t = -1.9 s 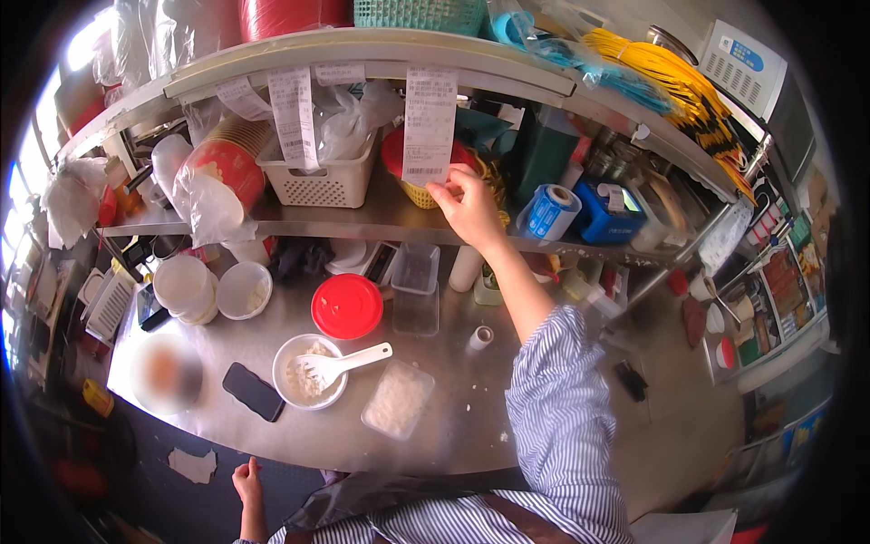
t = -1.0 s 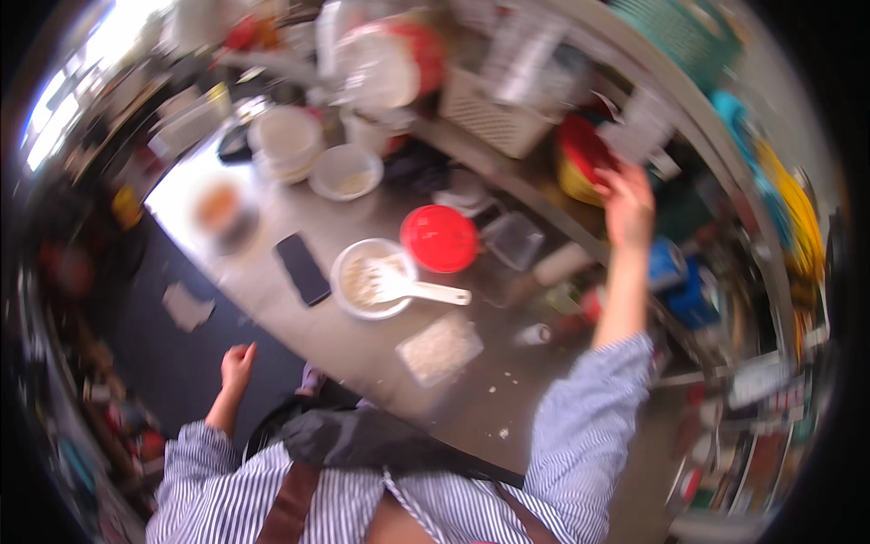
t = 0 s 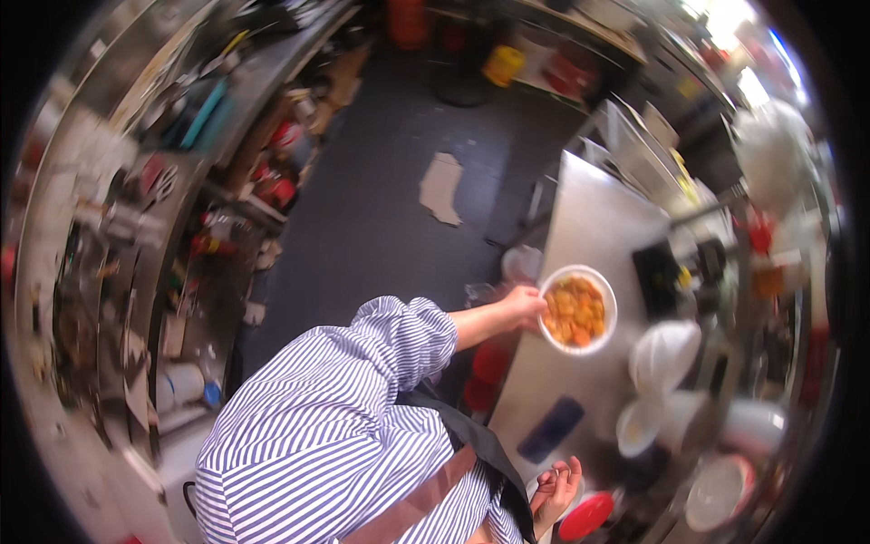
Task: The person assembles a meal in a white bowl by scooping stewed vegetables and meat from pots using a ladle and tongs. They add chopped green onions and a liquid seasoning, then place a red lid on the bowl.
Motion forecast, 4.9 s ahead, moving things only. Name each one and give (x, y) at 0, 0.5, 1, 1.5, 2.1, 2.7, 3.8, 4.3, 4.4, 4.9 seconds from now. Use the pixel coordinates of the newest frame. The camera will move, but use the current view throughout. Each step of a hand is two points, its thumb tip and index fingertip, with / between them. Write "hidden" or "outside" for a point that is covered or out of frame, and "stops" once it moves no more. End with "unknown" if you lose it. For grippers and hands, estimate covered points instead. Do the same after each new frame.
white bowl of stew: (576, 310) (302, 194) (230, 138) (233, 132) (208, 109) (208, 109) (208, 109) (229, 125) (229, 129) (288, 81)
metal tongs: hidden (169, 103) (169, 103) (169, 103) (165, 88) (160, 101) (161, 96) (170, 80) (170, 80) hidden
left hand: (547, 307)/(552, 303) (289, 225)/(292, 220) (229, 165)/(230, 164) (234, 147)/(236, 151) (176, 118)/(183, 117) (169, 129)/(175, 129) (160, 138)/(172, 135) (214, 147)/(224, 153) (219, 144)/(226, 145) (263, 91)/(276, 97)
right hand: (566, 471)/(574, 458) (416, 196)/(413, 194) (231, 82)/(226, 79) (210, 90)/(206, 88) (181, 76)/(184, 74) (180, 89)/(179, 89) (180, 90)/(179, 93) (195, 69)/(198, 66) (231, 82)/(233, 80) (309, 68)/(309, 73)

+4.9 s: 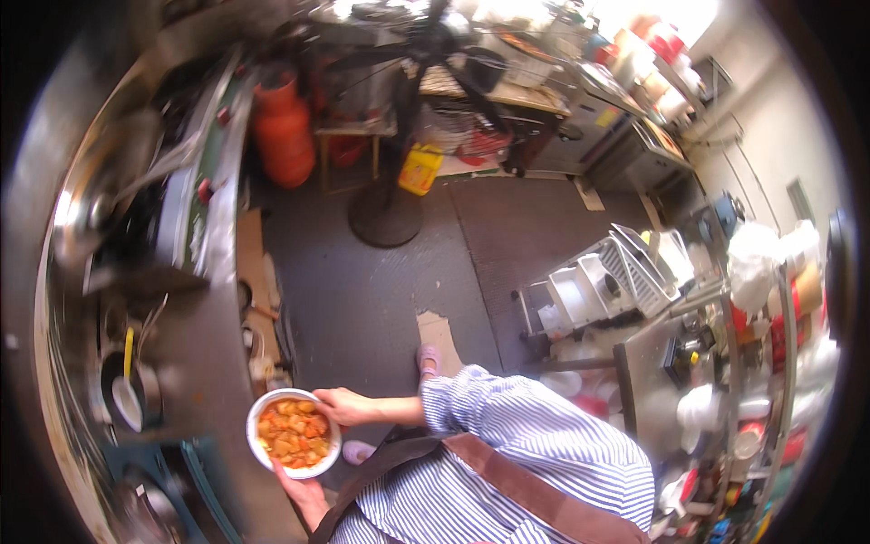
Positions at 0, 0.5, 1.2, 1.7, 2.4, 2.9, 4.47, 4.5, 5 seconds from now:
white bowl of stew: (294, 432) (539, 211) (541, 125) (534, 89) (529, 69) (524, 60) (526, 58) (525, 58) (527, 77)
metal ladle: hidden hidden (547, 47) (537, 51) (536, 44) (546, 41) (556, 31) (556, 32) (513, 42)
left hand: (271, 461)/(278, 441) (516, 200)/(519, 206) (531, 113)/(531, 116) (530, 80)/(524, 83) (524, 59)/(519, 62) (520, 50)/(515, 55) (521, 48)/(517, 55) (521, 48)/(517, 55) (522, 73)/(514, 78)
right hand: (314, 405)/(312, 405) (575, 205)/(567, 209) (580, 83)/(582, 81) (543, 56)/(548, 65) (548, 58)/(551, 61) (558, 52)/(557, 59) (580, 52)/(576, 48) (579, 52)/(576, 47) (533, 49)/(530, 49)

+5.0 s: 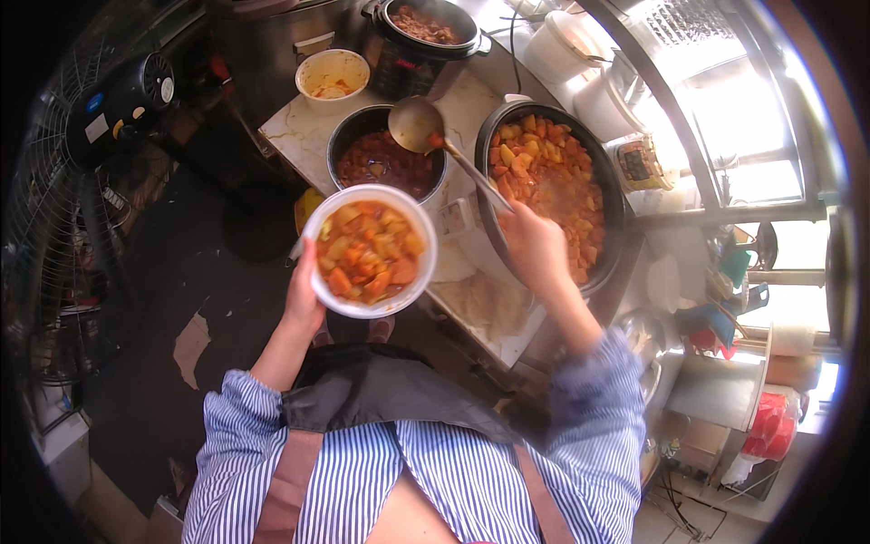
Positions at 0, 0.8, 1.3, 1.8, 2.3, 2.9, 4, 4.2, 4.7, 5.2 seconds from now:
white bowl of stew: (368, 252) (297, 248) (328, 212) (333, 209) (335, 210) (334, 206) (288, 243) (281, 246) (282, 230) (285, 236)
metal ladle: (455, 156) (407, 196) (428, 185) (440, 171) (385, 196) (387, 186) (397, 181) (398, 190) (426, 180) (366, 211)
left hand: (308, 238)/(334, 226) (241, 256)/(265, 240) (273, 215)/(293, 204) (282, 206)/(303, 200) (284, 206)/(300, 196) (287, 203)/(302, 196) (240, 245)/(262, 232) (234, 246)/(257, 233) (236, 229)/(264, 220) (240, 246)/(265, 230)
right hand: (508, 217)/(509, 211) (428, 202)/(429, 220) (465, 217)/(462, 228) (509, 235)/(500, 255) (477, 247)/(477, 237) (472, 255)/(472, 237) (421, 202)/(432, 212) (426, 207)/(433, 213) (476, 226)/(475, 234) (465, 276)/(467, 254)

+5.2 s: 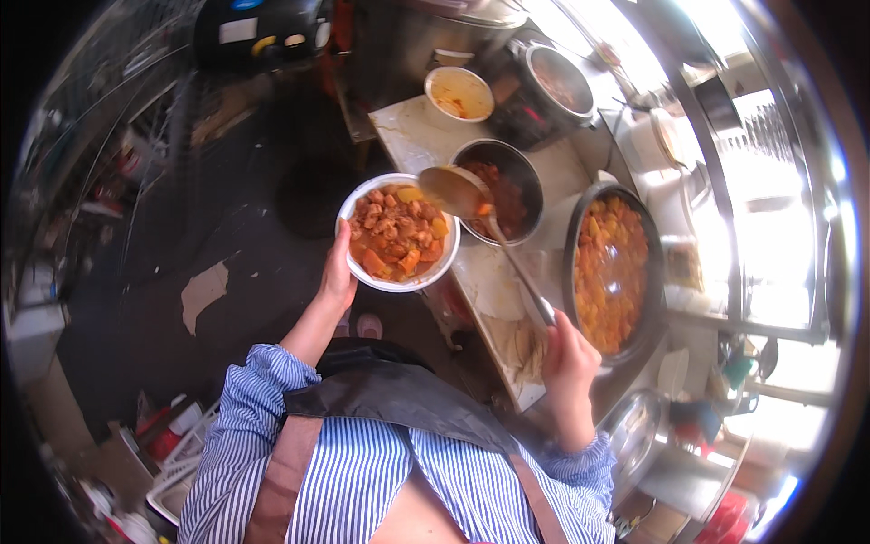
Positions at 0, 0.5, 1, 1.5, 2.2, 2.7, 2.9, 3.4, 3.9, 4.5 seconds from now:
white bowl of stew: (398, 233) (247, 332) (105, 309) (59, 237) (70, 160) stops
metal tongs: hidden hidden hidden (57, 118) (57, 118) (60, 112) (59, 112) (56, 101) hidden (52, 157)
slice of pink meat: hidden hidden hidden hidden hidden hidden hidden (61, 106) (57, 102) (56, 167)
left hand: (341, 222)/(362, 215) (211, 342)/(229, 318) (97, 333)/(105, 313) (52, 262)/(61, 252) (68, 176)/(79, 177) (48, 175)/(56, 171) (47, 166)/(51, 165) stops
right hand: (553, 326)/(561, 309) (537, 234)/(509, 240) (338, 261)/(348, 272) (215, 209)/(222, 213) (77, 142)/(87, 150) (72, 111)/(78, 98) (73, 105)/(77, 97) (72, 89)/(74, 87) (69, 92)/(72, 87) (63, 150)/(67, 145)

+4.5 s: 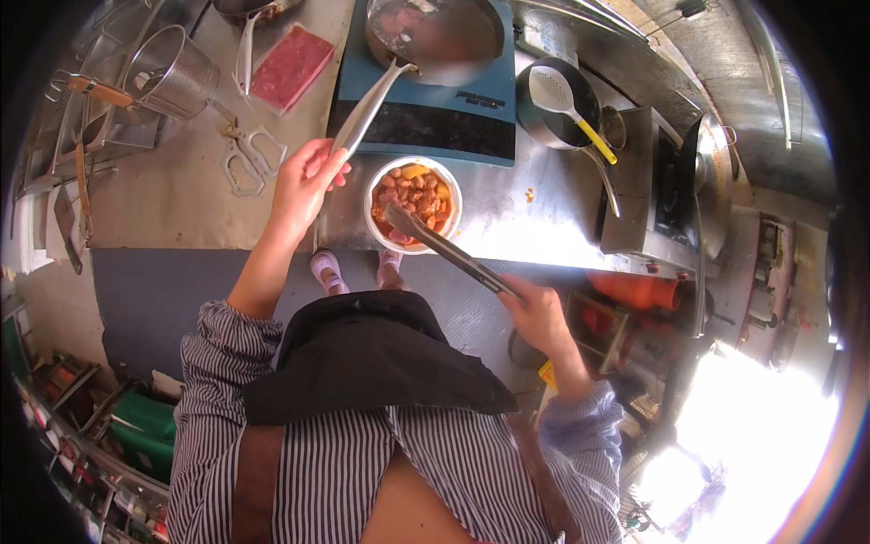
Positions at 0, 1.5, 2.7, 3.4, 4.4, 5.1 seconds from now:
metal tongs: (453, 253) (527, 60) (550, 172) (517, 35) (513, 214) (511, 225)
right hand: (506, 294)/(508, 275) (553, 90)/(556, 80) (596, 242)/(601, 214) (558, 63)/(556, 57) (556, 261)/(559, 242) (559, 279)/(563, 259)

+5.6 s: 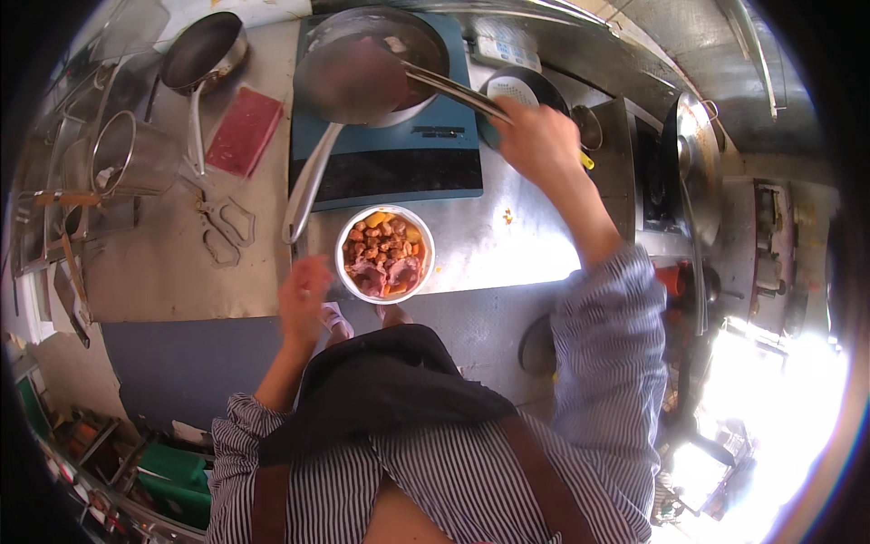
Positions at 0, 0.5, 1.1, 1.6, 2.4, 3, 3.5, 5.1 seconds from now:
metal tongs: (451, 88) (475, 75) (468, 67) (388, 80) (462, 108) (460, 259) (445, 255) (473, 109)
slice of pink meat: hidden hidden hidden hidden (372, 60) (378, 227) (380, 228) (385, 236)
left hand: (323, 267)/(322, 257) (461, 218)/(461, 182) (447, 217)/(449, 179) (367, 278)/(353, 242) (329, 296)/(315, 269) (333, 307)/(323, 281) (333, 301)/(324, 276) (327, 300)/(316, 279)
right hand: (498, 122)/(503, 109) (521, 110)/(525, 94) (524, 99)/(528, 76) (428, 98)/(432, 84) (529, 162)/(531, 137) (517, 308)/(520, 281) (506, 290)/(504, 269) (555, 166)/(551, 144)

